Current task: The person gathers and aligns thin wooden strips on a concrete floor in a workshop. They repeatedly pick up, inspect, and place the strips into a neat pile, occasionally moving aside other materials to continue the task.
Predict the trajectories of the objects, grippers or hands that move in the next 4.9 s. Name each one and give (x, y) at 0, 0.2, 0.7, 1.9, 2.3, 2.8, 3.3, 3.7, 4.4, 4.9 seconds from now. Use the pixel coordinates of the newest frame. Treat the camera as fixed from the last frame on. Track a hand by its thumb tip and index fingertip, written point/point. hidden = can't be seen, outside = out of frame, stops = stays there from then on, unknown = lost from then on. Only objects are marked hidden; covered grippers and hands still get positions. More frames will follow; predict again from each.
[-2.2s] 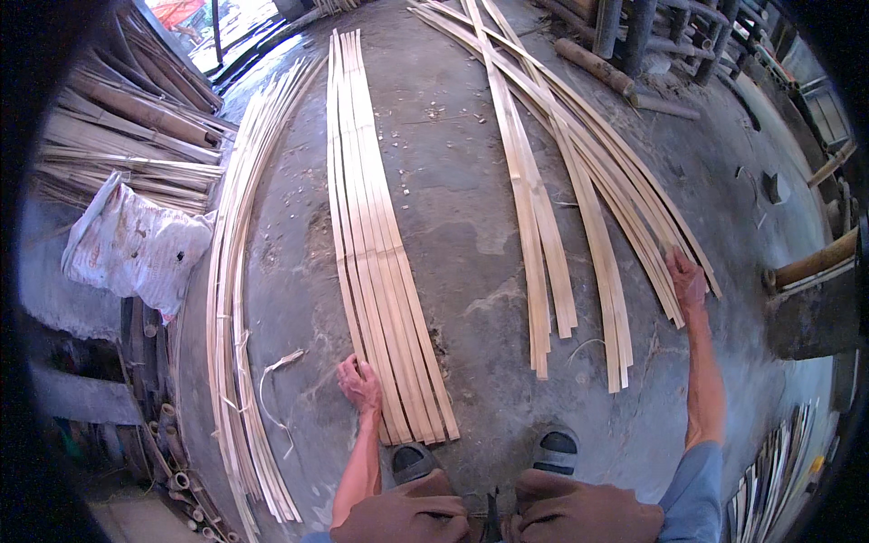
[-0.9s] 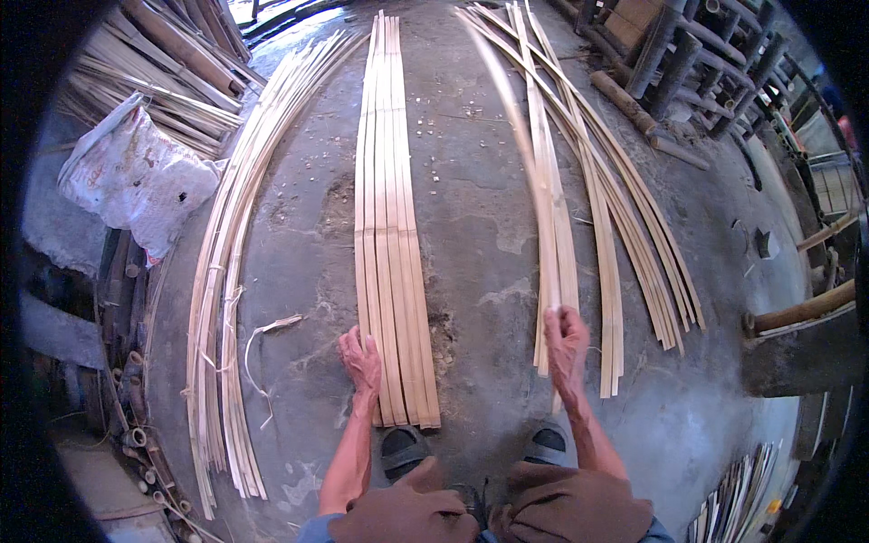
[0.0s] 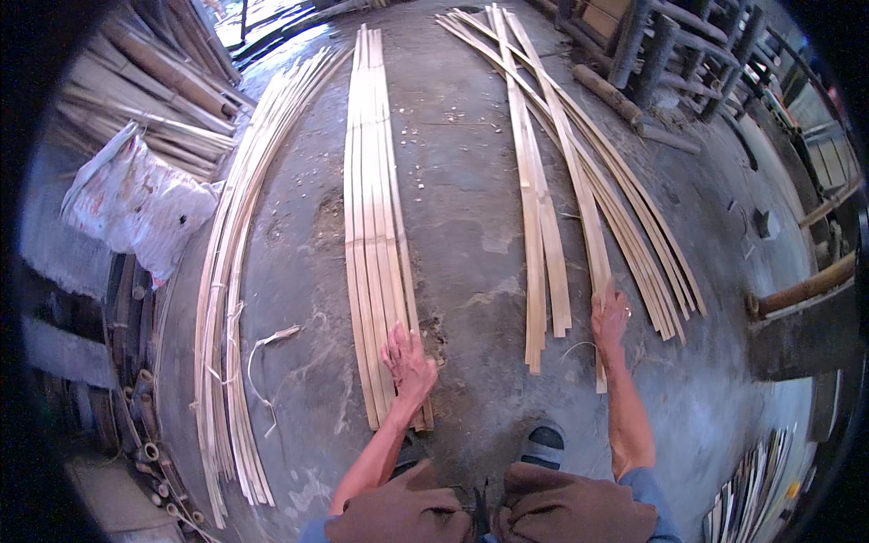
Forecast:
thin bamboo strip: (401, 239) (438, 223) (578, 182) hidden hidden hidden hidden hidden hidden hidden
thin bamboo strip: (390, 240) (390, 240) (390, 240) (610, 203) hidden hidden hidden hidden hidden hidden
thin bamboo strip: (380, 240) (380, 240) (380, 240) (380, 240) (394, 235) (500, 195) (536, 199) (533, 199) hidden hidden
thin bamboo strip: (369, 240) (369, 240) (369, 240) (369, 240) (369, 240) (383, 235) (384, 231) (399, 226) (544, 189) (618, 198)
left hand: (427, 362)/(413, 331) (466, 352)/(455, 322) (437, 338)/(435, 327) (431, 396)/(420, 373) (426, 381)/(403, 361) (419, 379)/(402, 355) (404, 380)/(394, 352) (426, 367)/(430, 364) (392, 369)/(374, 349) (387, 359)/(378, 349)
right hand: (600, 295)/(609, 282) (510, 339)/(505, 334) (603, 289)/(605, 283) (637, 268)/(640, 259) (415, 353)/(424, 355) (520, 297)/(533, 275) (534, 275)/(547, 258) (535, 270)/(548, 254) (573, 276)/(585, 259) (649, 263)/(655, 250)

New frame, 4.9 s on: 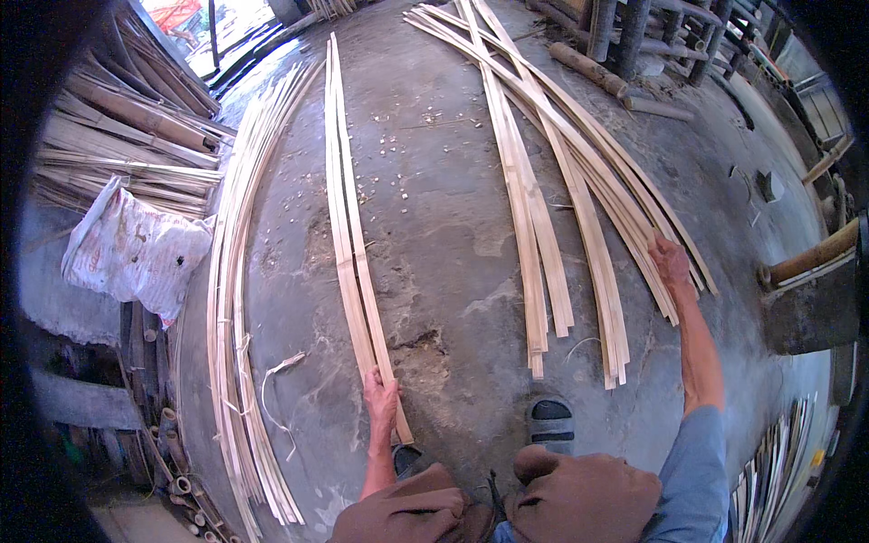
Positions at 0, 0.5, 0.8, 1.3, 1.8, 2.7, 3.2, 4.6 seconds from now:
thin bamboo strip: (360, 252) (388, 221) (451, 199) (569, 179) (572, 178) hidden hidden hidden
thin bamboo strip: (348, 258) (348, 258) (348, 258) (348, 258) (348, 258) (507, 199) (621, 181) hidden
thin bamboo strip: (339, 261) (339, 261) (339, 261) (339, 261) (339, 261) (373, 261) (371, 258) (536, 195)
left hand: (392, 376)/(383, 366) (434, 362)/(447, 371) (491, 373)/(489, 363) (381, 374)/(347, 359) (379, 371)/(344, 354) (413, 356)/(420, 356) (405, 357)/(411, 358) (441, 377)/(445, 372)
right hand: (649, 245)/(654, 230) (548, 286)/(544, 269) (471, 311)/(486, 279) (582, 274)/(594, 254) (594, 261)/(601, 250) (541, 302)/(542, 310) (656, 245)/(662, 232) (541, 289)/(551, 269)

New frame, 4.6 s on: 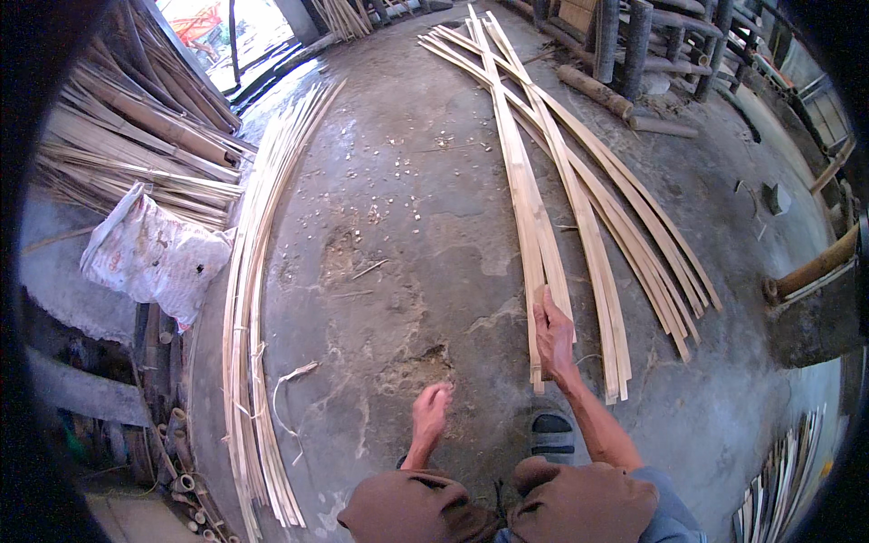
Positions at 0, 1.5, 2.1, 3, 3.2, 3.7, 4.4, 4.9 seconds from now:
thick tied bundle of bamboo strips: (242, 299) (232, 368) (248, 372) (238, 344) (218, 352) (212, 348) stops
tied bundle of bamboo strips: (257, 304) (257, 304) (257, 304) (257, 304) (257, 304) (257, 304) (229, 368) (301, 325)
left hand: (443, 391)/(447, 387) (262, 452)/(242, 445) (362, 492)/(349, 492) outside outside (272, 529)/(245, 523) (263, 450)/(242, 443) (380, 510)/(353, 505)
right hand: (538, 307)/(548, 288) (486, 401)/(481, 398) (372, 331)/(388, 324) (273, 400)/(275, 423) (246, 405)/(254, 410) (264, 405)/(263, 392) (336, 500)/(331, 492) (333, 332)/(332, 348)

